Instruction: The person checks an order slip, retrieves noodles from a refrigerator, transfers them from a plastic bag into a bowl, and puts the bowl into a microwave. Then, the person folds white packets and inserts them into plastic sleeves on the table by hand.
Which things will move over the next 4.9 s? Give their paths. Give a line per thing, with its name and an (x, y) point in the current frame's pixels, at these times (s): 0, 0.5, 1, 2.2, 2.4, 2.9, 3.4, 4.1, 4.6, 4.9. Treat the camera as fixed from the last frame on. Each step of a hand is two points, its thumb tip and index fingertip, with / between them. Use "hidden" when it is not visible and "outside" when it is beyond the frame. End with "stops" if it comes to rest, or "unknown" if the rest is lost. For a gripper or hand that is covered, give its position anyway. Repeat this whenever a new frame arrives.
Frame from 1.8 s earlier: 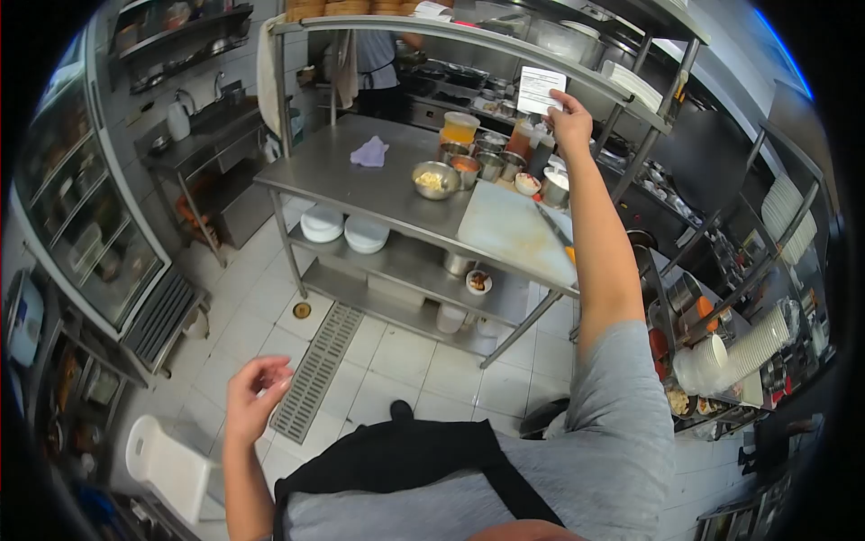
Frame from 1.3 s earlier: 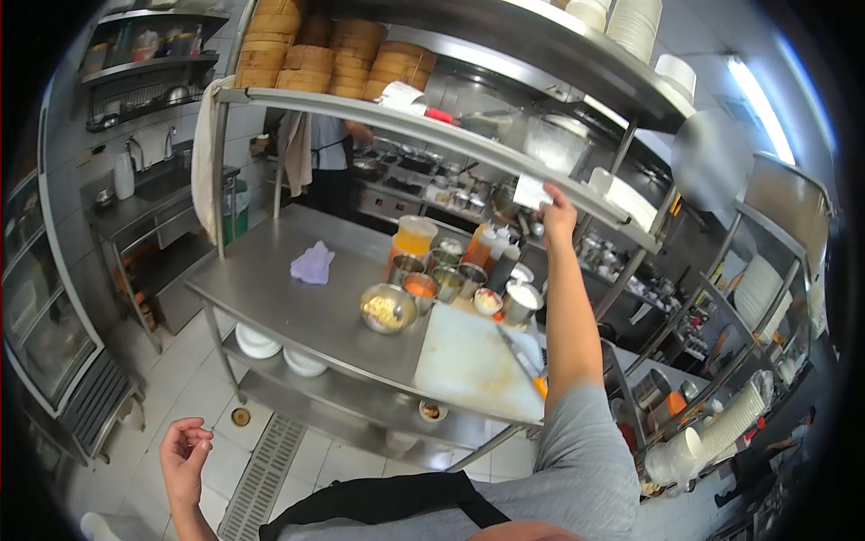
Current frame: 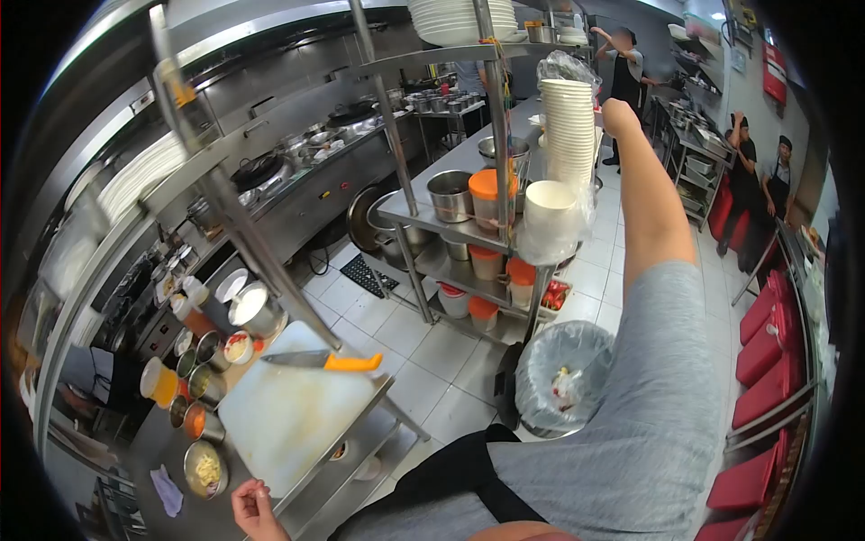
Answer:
white paper bowl: (566, 88) (557, 86) (558, 86) (285, 303) (202, 400) outside outside hidden hidden hidden
left hand: (258, 490)/(253, 485) (317, 448)/(311, 445) (319, 448)/(311, 445) (323, 535)/(309, 532) outside unknown
right hand: (604, 116)/(603, 114) (578, 88)/(571, 85) (573, 85)/(570, 85) (465, 37)/(470, 27) (228, 390)/(209, 393) outside outside unknown

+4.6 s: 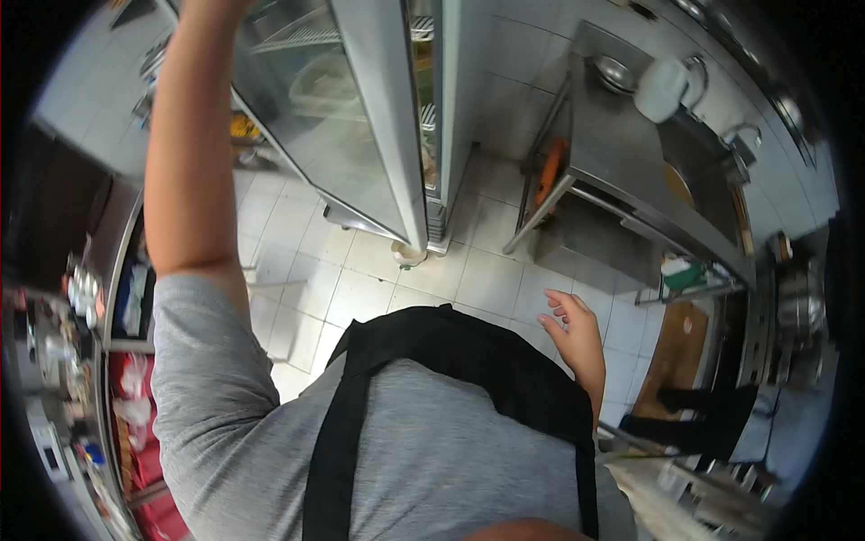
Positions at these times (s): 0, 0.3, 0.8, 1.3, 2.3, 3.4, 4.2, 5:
glass refrigerator door: (324, 108) (193, 194) (191, 218) (204, 214) (200, 212) (151, 189) (289, 136) (359, 103)
clear plastic noodle bag: hidden hidden hidden hidden hidden (404, 102) (619, 324) (614, 438)
portion of yellow noodles: hidden hidden hidden hidden hidden (401, 108) (594, 331) (586, 428)
left hand: outside (90, 282)/(96, 247) (112, 285)/(115, 292) (100, 288)/(107, 289) (100, 285)/(105, 292) (58, 284)/(60, 257) (361, 135)/(318, 95) (545, 339)/(573, 335)
right hand: (542, 319)/(551, 294) (495, 279)/(493, 252) (311, 102)/(308, 101) (340, 40)/(341, 38) (354, 30)/(352, 31) (415, 89)/(400, 87) (652, 311)/(661, 302) (660, 452)/(665, 436)

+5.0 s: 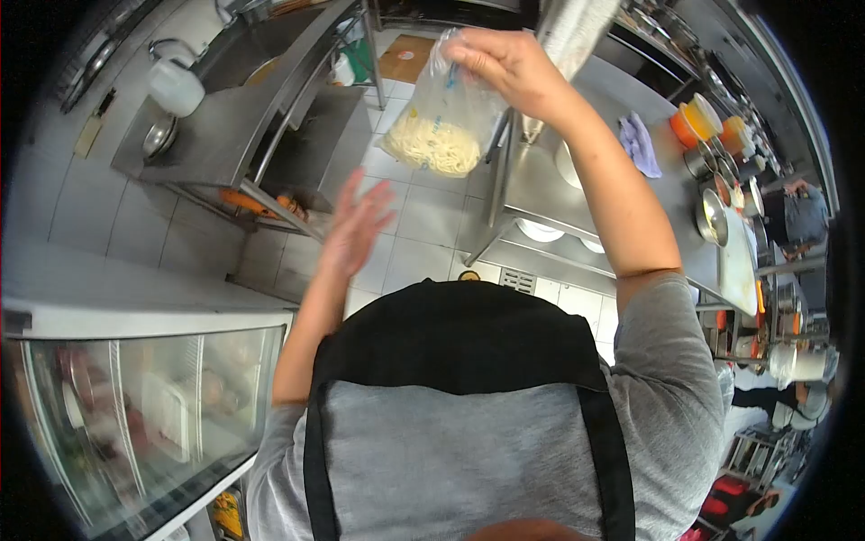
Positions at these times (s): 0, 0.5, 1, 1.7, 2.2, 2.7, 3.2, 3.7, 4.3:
white paper bowl: (569, 165) (569, 165) (569, 165) (600, 154) (640, 215) (710, 342) (702, 401) (740, 397) (755, 388)
clear plastic noodle bag: (443, 111) (598, 120) (602, 140) (747, 177) (623, 296) (680, 396) (688, 439) (729, 424) (758, 425)
portion of yellow noodles: (434, 143) (599, 108) (607, 147) (596, 157) (629, 218) (701, 336) (697, 398) (738, 394) (750, 386)
left hand: (361, 201)/(366, 172) (587, 117)/(591, 90) (604, 116)/(603, 112) (583, 145)/(561, 134) (620, 189)/(619, 188) (705, 311)/(710, 305) (714, 379)/(703, 377) (749, 375)/(744, 379) (760, 370)/(753, 375)
right hand: (452, 55)/(441, 55) (640, 140)/(644, 116) (633, 138)/(630, 135) (766, 173)/(774, 164) (643, 261)/(646, 228) (696, 369)/(695, 344) (704, 423)/(701, 407) (736, 411)/(735, 399) (759, 434)/(762, 433)

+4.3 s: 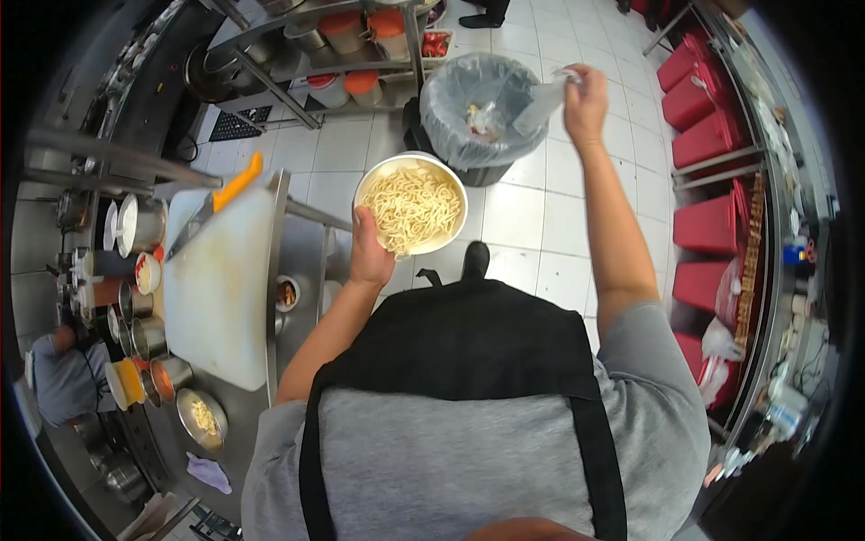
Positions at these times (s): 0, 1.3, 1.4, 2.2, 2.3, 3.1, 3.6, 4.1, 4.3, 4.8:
white paper bowl: (411, 203) (434, 69) (479, 70) (730, 253) (737, 266) (790, 276) (805, 296) (801, 319) stops
clear plastic noodle bag: (542, 104) (505, 63) hidden hidden hidden hidden hidden hidden hidden hidden
portion of yellow noodles: (411, 208) (433, 74) (476, 74) (731, 251) (738, 264) (792, 276) (804, 297) (801, 318) stops
left hand: (356, 206)/(385, 187) (387, 57)/(411, 58) (433, 48)/(458, 55) (742, 226)/(725, 226) (749, 239)/(735, 240) (799, 257)/(792, 262) (813, 281)/(806, 286) unknown
right hand: (572, 81)/(569, 70) (565, 281)/(564, 268) (565, 291)/(566, 281) (740, 257)/(739, 254) (748, 269)/(748, 264) (797, 285)/(798, 282) (813, 315)/(820, 319) (802, 331)/(799, 328) (799, 328)/(796, 324) (795, 326)/(800, 326)

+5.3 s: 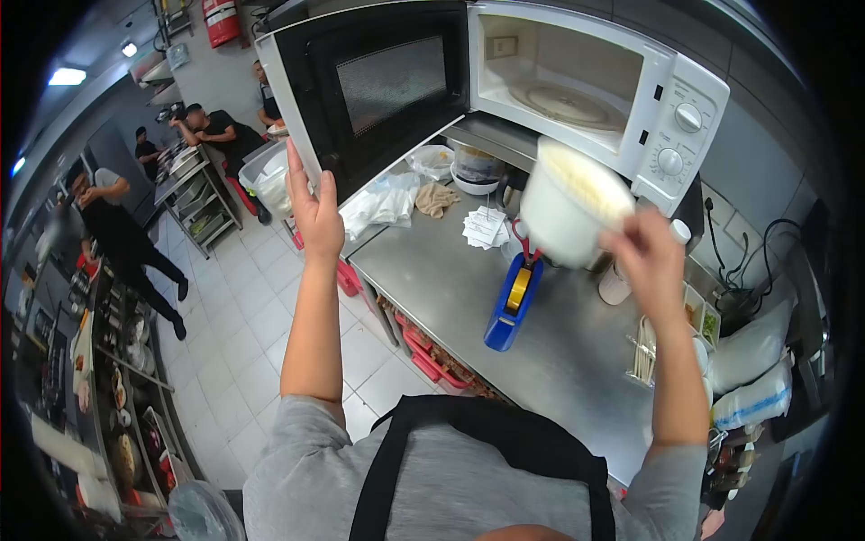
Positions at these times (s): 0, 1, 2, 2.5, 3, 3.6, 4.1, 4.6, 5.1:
white microwave door: (378, 92) (553, 80) (538, 83) stops
pink cloth: (711, 522) (711, 522) (711, 522) (711, 522) (718, 509) (716, 527) outside (717, 512) (705, 525)
left hand: (329, 172)/(291, 140) (599, 213)/(603, 171) (687, 221)/(670, 169) (521, 453)/(552, 433) (600, 467)/(619, 442) outside/(697, 540) outside (661, 531)/(686, 504) (385, 508)/(387, 494)
right hand: (608, 240)/(623, 234) (629, 404)/(633, 398) outside outside (708, 518)/(724, 511) (712, 539)/(718, 527) outside (704, 517)/(712, 506) (646, 495)/(646, 488)

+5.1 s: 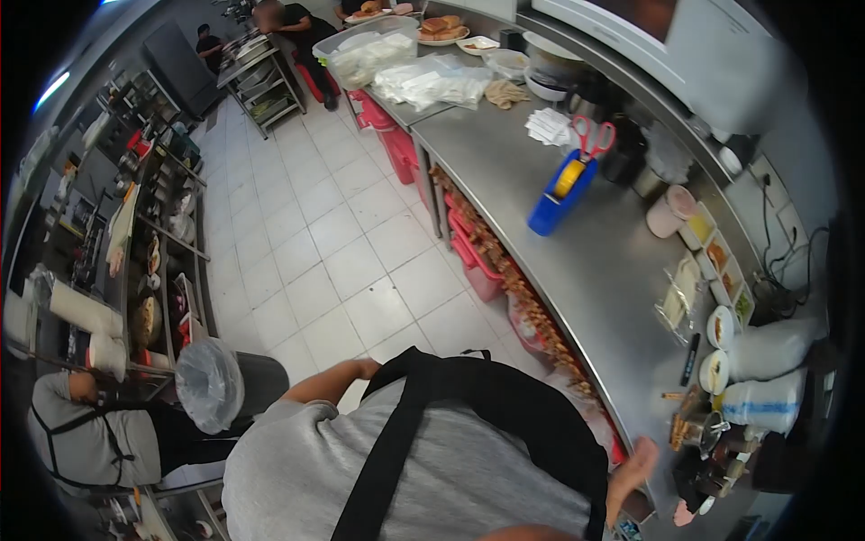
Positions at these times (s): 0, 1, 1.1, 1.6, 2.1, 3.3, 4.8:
clear plastic sleeve with white packet: hidden (410, 73) (412, 71) (406, 62) (429, 72) (478, 78) (463, 139)
left hand: (385, 384)/(391, 371) (397, 76)/(399, 71) (402, 69)/(399, 65) (420, 52)/(420, 49) (417, 60)/(428, 54) (448, 71)/(448, 72) (424, 131)/(427, 129)
right hand: (642, 445)/(644, 439) (464, 219)/(466, 217) (456, 205)/(460, 204) (438, 114)/(448, 101) (456, 76)/(458, 76) (519, 82)/(525, 73) (480, 185)/(488, 171)

